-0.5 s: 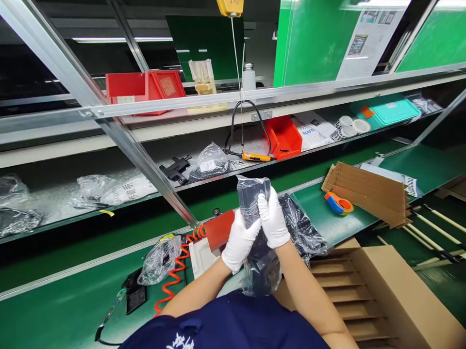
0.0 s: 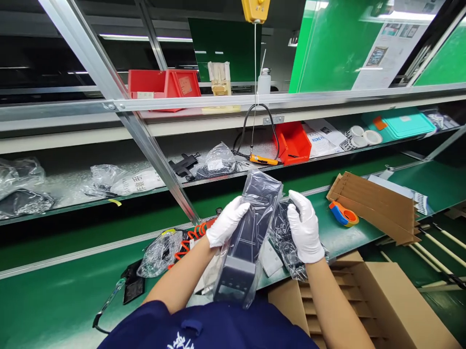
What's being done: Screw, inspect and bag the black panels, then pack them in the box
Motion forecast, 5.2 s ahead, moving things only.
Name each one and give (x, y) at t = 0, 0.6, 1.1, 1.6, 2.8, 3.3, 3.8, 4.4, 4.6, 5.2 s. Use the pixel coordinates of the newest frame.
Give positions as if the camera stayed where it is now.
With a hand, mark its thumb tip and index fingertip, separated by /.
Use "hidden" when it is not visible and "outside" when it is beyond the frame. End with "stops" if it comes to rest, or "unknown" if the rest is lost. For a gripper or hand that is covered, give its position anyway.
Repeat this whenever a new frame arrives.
black panel with window cutout: (248, 238) (230, 261) (231, 204) (226, 207) (275, 233) (307, 253) (344, 262) (426, 282) (362, 264) (254, 170)
clear plastic bag: (248, 238) (231, 257) (229, 201) (222, 204) (275, 230) (290, 243) (272, 219) (260, 214) (245, 208) (245, 208)
left hand: (253, 201)/(255, 198) (262, 216)/(264, 220) (213, 176)/(220, 174) (188, 186)/(202, 179) (212, 184)/(220, 180) (243, 203)/(238, 206) (234, 194)/(226, 179) (270, 227)/(271, 206) (308, 277)/(318, 251) (263, 197)/(257, 186)
right hand: (289, 206)/(290, 193) (270, 234)/(270, 226) (275, 243)/(271, 233) (280, 244)/(261, 241) unknown

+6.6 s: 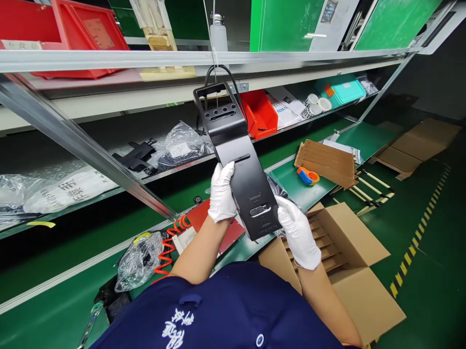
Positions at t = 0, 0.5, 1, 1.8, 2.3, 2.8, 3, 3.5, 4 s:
black panel with window cutout: (237, 160) (253, 163) (270, 162) (275, 163) (262, 154) (252, 139) (250, 137) (264, 169) hidden
left hand: (233, 161)/(231, 158) (254, 167)/(250, 167) (274, 186)/(269, 182) (283, 184)/(275, 180) (271, 179)/(262, 171) (272, 171)/(255, 162) (263, 168)/(251, 159) (257, 167)/(256, 164) unknown
right hand: (277, 208)/(271, 197) (283, 200)/(276, 199) (330, 203)/(318, 199) (284, 221)/(297, 206) (291, 215)/(292, 202) (264, 208)/(278, 204) (275, 209)/(282, 206) (303, 224)/(296, 219) (319, 226)/(316, 218)

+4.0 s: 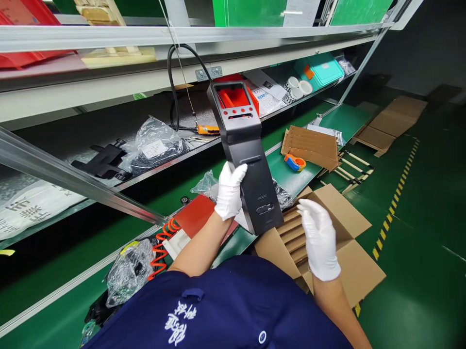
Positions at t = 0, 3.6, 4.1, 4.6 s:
black panel with window cutout: hidden (225, 205) (224, 203) (238, 202)
clear plastic bag: (207, 185) (222, 196) (227, 191) (240, 194)
black panel in plastic wrap: hidden (271, 186) (269, 188) (262, 179)
right hand: (305, 212)/(303, 204) (280, 191)/(284, 193) (281, 189)/(284, 191) (281, 198)/(282, 190)

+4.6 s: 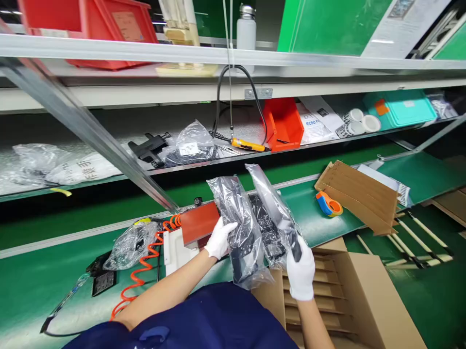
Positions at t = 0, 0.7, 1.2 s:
black panel with window cutout: (239, 231) (234, 259) (229, 267)
clear plastic bag: (239, 231) (233, 260) (228, 267)
black panel in plastic wrap: (277, 213) (249, 224) (247, 228)
left hand: (239, 223)/(233, 215) (232, 232)/(228, 213) (230, 237)/(227, 220)
right hand: (291, 249)/(296, 238) (265, 279)/(265, 280) (259, 288)/(258, 288)

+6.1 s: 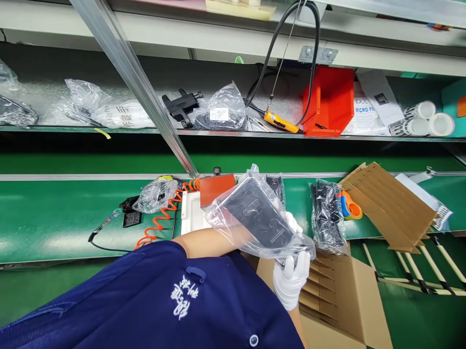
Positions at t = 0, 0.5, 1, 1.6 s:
black panel with window cutout: (261, 218) (295, 203) (297, 208) (298, 213)
clear plastic bag: (255, 216) (295, 203) (297, 208) (298, 213)
right hand: (280, 259)/(284, 258) (289, 238)/(295, 232) unknown

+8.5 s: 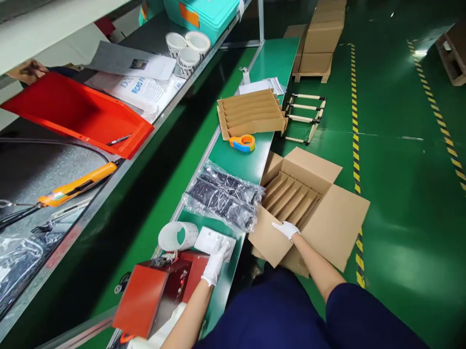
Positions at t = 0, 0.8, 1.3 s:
open cardboard box with dividers: (293, 202) (281, 241) (276, 263)
left hand: (228, 241)/(224, 235) (242, 283)/(241, 276) (230, 295)/(230, 288)
right hand: (274, 219)/(280, 221) (302, 290)/(308, 285) (242, 209)/(245, 200)

